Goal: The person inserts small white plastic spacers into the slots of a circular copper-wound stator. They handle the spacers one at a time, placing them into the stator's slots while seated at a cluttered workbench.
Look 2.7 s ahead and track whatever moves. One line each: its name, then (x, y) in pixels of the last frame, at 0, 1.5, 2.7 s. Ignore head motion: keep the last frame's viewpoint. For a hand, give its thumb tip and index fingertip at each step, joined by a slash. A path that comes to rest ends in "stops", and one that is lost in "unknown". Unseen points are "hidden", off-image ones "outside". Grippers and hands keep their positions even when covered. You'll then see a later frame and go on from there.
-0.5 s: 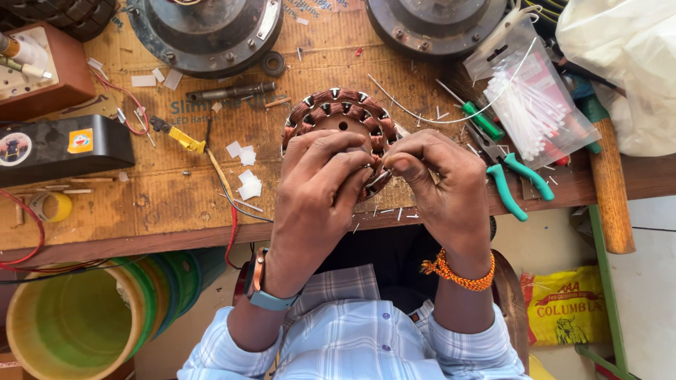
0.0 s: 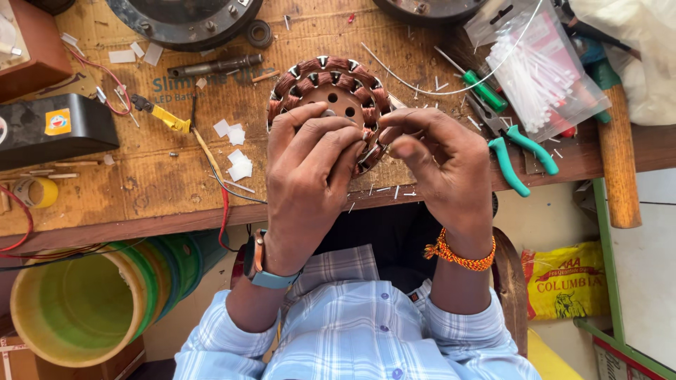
left hand: (358, 145)/(359, 130) (393, 132)/(384, 122) (398, 132)/(393, 122)
right hand: (389, 141)/(387, 117) (383, 126)/(396, 125) (391, 130)/(408, 134)

